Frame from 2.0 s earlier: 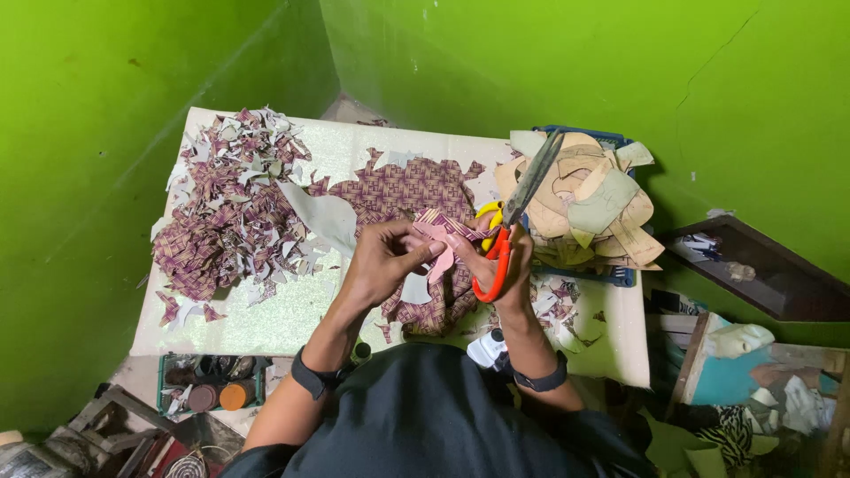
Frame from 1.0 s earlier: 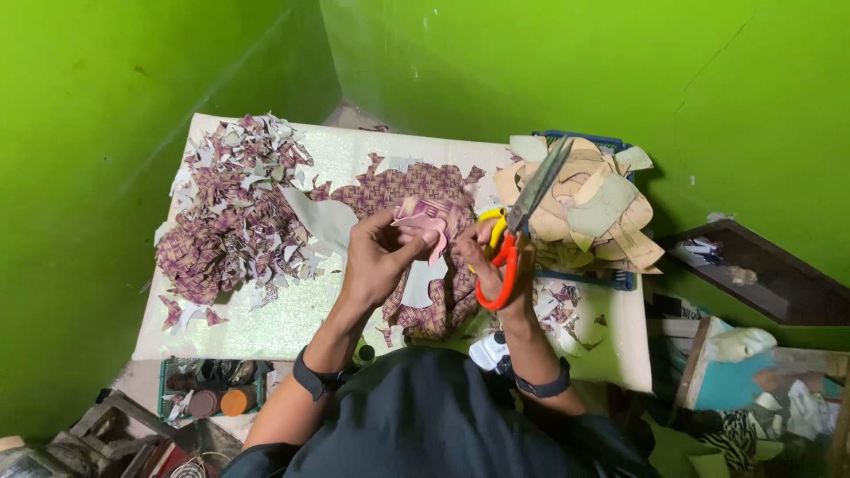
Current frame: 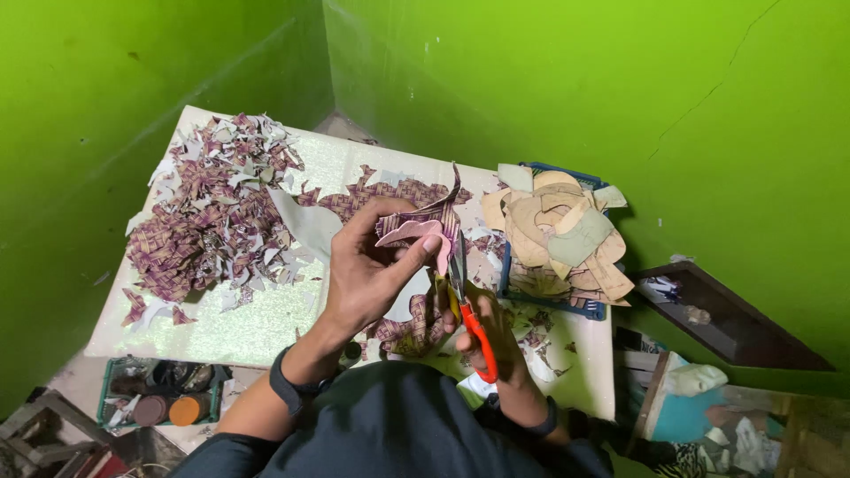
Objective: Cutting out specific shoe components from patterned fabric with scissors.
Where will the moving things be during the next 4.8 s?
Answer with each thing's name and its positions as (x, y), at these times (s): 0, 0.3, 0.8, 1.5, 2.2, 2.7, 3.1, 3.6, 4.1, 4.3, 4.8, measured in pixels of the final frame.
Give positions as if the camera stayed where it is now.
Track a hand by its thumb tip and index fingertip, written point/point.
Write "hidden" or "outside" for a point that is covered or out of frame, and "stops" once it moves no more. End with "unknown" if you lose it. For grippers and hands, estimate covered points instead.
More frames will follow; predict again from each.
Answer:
scissors with orange and yellow handles: (462, 295) (461, 294) (465, 298) (467, 303) (467, 301) (467, 301) (468, 295) (504, 277) (517, 273) (527, 270) (506, 276)
pink template with patterned fabric piece: (424, 227) (424, 231) (424, 236) (422, 247) (425, 249) (427, 264) (420, 264) (429, 276) (443, 260) (445, 261) (427, 238)
left hand: (431, 242)/(418, 214) (435, 245)/(420, 219) (431, 249)/(418, 224) (433, 262)/(423, 237) (440, 261)/(428, 241) (439, 279)/(432, 252) (431, 283)/(425, 253) (432, 300)/(434, 278) (440, 272)/(428, 266) (440, 269)/(433, 258) (423, 248)/(417, 234)
right hand: (461, 342)/(448, 299) (467, 353)/(449, 302) (481, 362)/(452, 324) (483, 360)/(460, 325) (462, 340)/(461, 326) (476, 350)/(459, 326) (461, 325)/(461, 318) (448, 296)/(473, 280) (457, 275)/(480, 273) (462, 275)/(488, 273) (471, 291)/(469, 291)

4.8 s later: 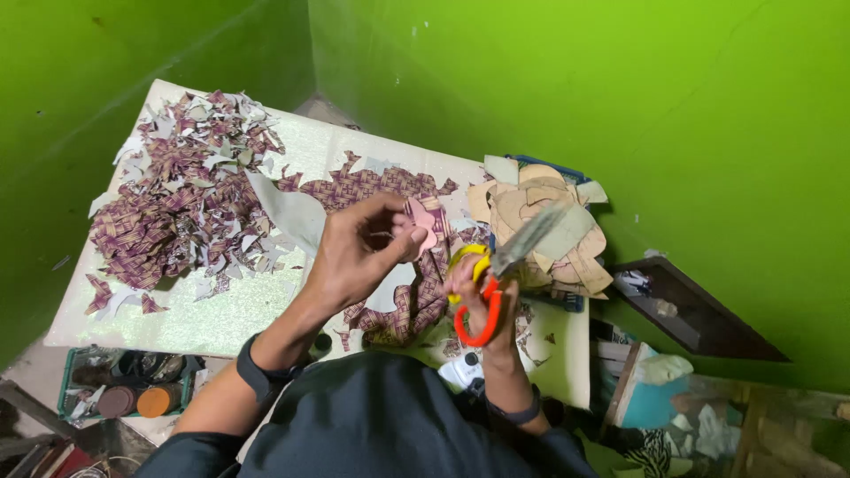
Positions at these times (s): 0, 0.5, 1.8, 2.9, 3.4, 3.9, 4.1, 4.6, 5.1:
scissors with orange and yellow handles: (501, 263) (452, 280) (458, 273) (449, 277) (450, 273) (452, 271) (453, 271) (455, 270) (470, 269)
pink template with patterned fabric piece: (424, 222) (439, 212) (443, 228) (434, 219) (435, 226) (434, 225) (436, 223) (441, 235) (434, 230)
left hand: (420, 232)/(413, 218) (430, 223)/(420, 207) (440, 239)/(429, 216) (425, 229)/(420, 211) (427, 239)/(425, 217) (426, 236)/(425, 214) (428, 231)/(425, 200) (436, 244)/(437, 219) (428, 243)/(429, 220)
right hand: (466, 277)/(463, 277) (451, 322)/(436, 298) (460, 317)/(444, 289) (448, 321)/(434, 285) (445, 318)/(443, 299) (449, 313)/(441, 299) (452, 317)/(439, 294) (458, 319)/(437, 279) (462, 303)/(452, 294)

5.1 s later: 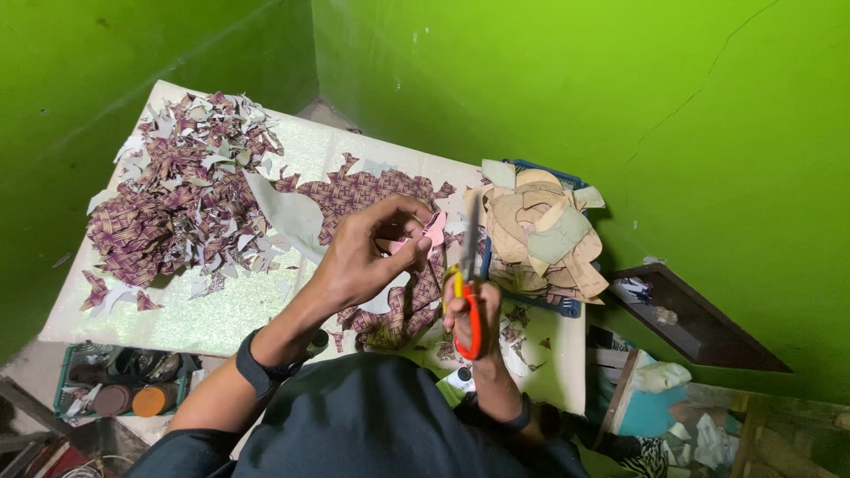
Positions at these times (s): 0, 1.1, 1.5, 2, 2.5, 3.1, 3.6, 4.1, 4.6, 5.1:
scissors with orange and yellow handles: (467, 272) (480, 255) (431, 246) (405, 235) (401, 231) (398, 237) (336, 284) (336, 277) (407, 254) (396, 259)
pink template with patterned fabric piece: (430, 232) (411, 244) (363, 237) (334, 240) (322, 236) (312, 229) (253, 177) (272, 175) (312, 205) (311, 210)
left hand: (424, 244)/(426, 222) (396, 234)/(380, 192) (352, 237)/(351, 205) (319, 242)/(335, 214) (309, 253)/(321, 218) (292, 250)/(309, 208) (243, 202)/(260, 151) (266, 200)/(286, 148) (277, 226)/(304, 175) (280, 228)/(306, 182)
right hand: (458, 306)/(449, 297) (432, 265)/(452, 260) (380, 259)/(395, 256) (353, 246)/(372, 242) (352, 230)/(369, 234) (351, 236)/(366, 239) (300, 324)/(331, 294) (296, 315)/(332, 285) (345, 252)/(361, 246) (337, 252)/(354, 245)

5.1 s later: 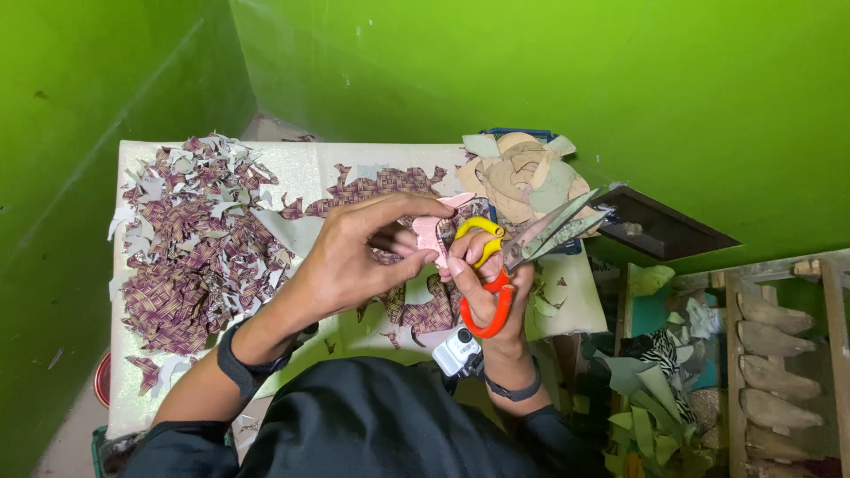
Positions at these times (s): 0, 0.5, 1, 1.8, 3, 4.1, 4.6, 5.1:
scissors with orange and yellow handles: (515, 255) (509, 255) (548, 231) (512, 256) (446, 280) (457, 287) (479, 299) (479, 298)
pink template with patterned fabric piece: (433, 232) (430, 234) (432, 251) (424, 235) (416, 217) (400, 225) (394, 251) (394, 258)
left hand: (420, 256)/(444, 209) (416, 257)/(443, 211) (424, 277)/(449, 233) (417, 261)/(443, 210) (416, 244)/(434, 190) (375, 267)/(427, 221) (359, 283)/(432, 256) (358, 289)/(432, 260)
right hand: (454, 263)/(471, 253) (451, 263)/(466, 255) (476, 237)/(495, 231) (469, 279)/(472, 269) (442, 327)/(444, 306) (479, 338)/(455, 308) (510, 350)/(479, 310) (499, 347)/(484, 304)

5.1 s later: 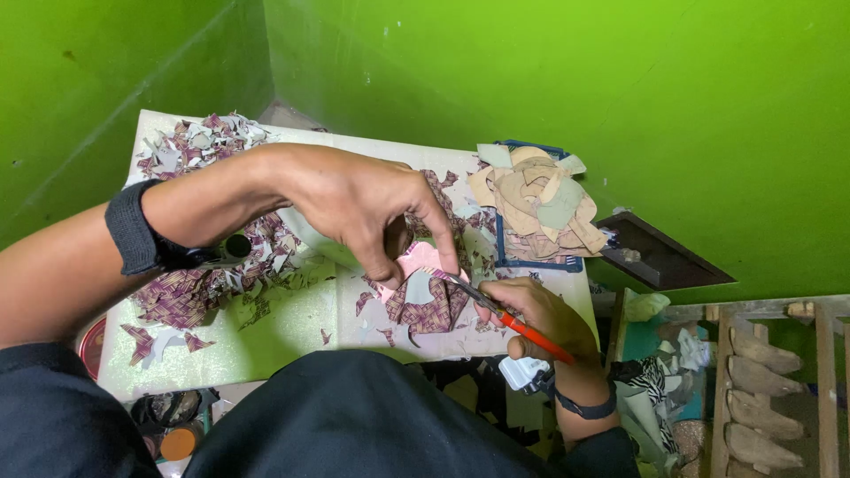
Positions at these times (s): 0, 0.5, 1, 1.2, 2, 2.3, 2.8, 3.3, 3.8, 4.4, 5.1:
scissors with orange and yellow handles: (493, 308) (486, 306) (485, 308) (482, 309) (482, 307) (477, 301) (464, 300) (461, 304) (462, 306) (456, 307) (446, 298)
pink template with patterned fabric piece: (420, 260) (417, 264) (417, 268) (422, 276) (431, 276) (436, 266) (402, 216) (407, 216) (405, 230) (408, 236) (413, 245)
left hand: (383, 286)/(455, 266) (383, 290)/(453, 275) (380, 295)/(454, 277) (386, 301)/(459, 286) (398, 303)/(470, 287) (402, 290)/(470, 267) (401, 225)/(417, 191) (402, 230)/(400, 188) (400, 231)/(399, 208) (402, 236)/(398, 217) (407, 246)/(394, 229)
right hand: (513, 356)/(495, 315) (518, 356)/(496, 319) (523, 364)/(498, 322) (511, 356)/(490, 323) (512, 352)/(494, 329) (520, 359)/(486, 318) (471, 357)/(460, 315) (452, 359)/(473, 315) (447, 365)/(481, 324) (446, 363)/(477, 328) (421, 342)/(461, 313)

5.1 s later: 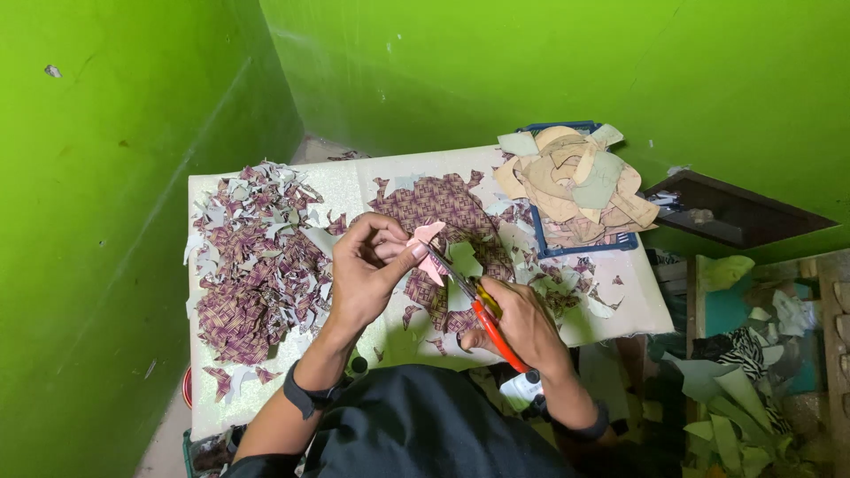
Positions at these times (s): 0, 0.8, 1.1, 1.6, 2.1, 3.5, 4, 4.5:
scissors with orange and yellow handles: (471, 293) (466, 286) (465, 290) (465, 294) (460, 301) (518, 279) stops
pink template with patterned fabric piece: (426, 248) (422, 246) (422, 250) (421, 251) (420, 252) (474, 253) (571, 229) (541, 205)
left hand: (420, 250)/(404, 236) (422, 257)/(403, 233) (427, 259)/(413, 230) (423, 251)/(424, 237) (423, 252)/(426, 244) (481, 253)/(479, 250) (574, 231)/(560, 227) (548, 206)/(540, 203)
right hand: (452, 341)/(491, 305) (444, 341)/(484, 298) (447, 348)/(482, 305) (443, 342)/(484, 315) (440, 348)/(468, 319) (502, 295)/(511, 301) (536, 304)/(539, 296) (528, 287)/(523, 284)

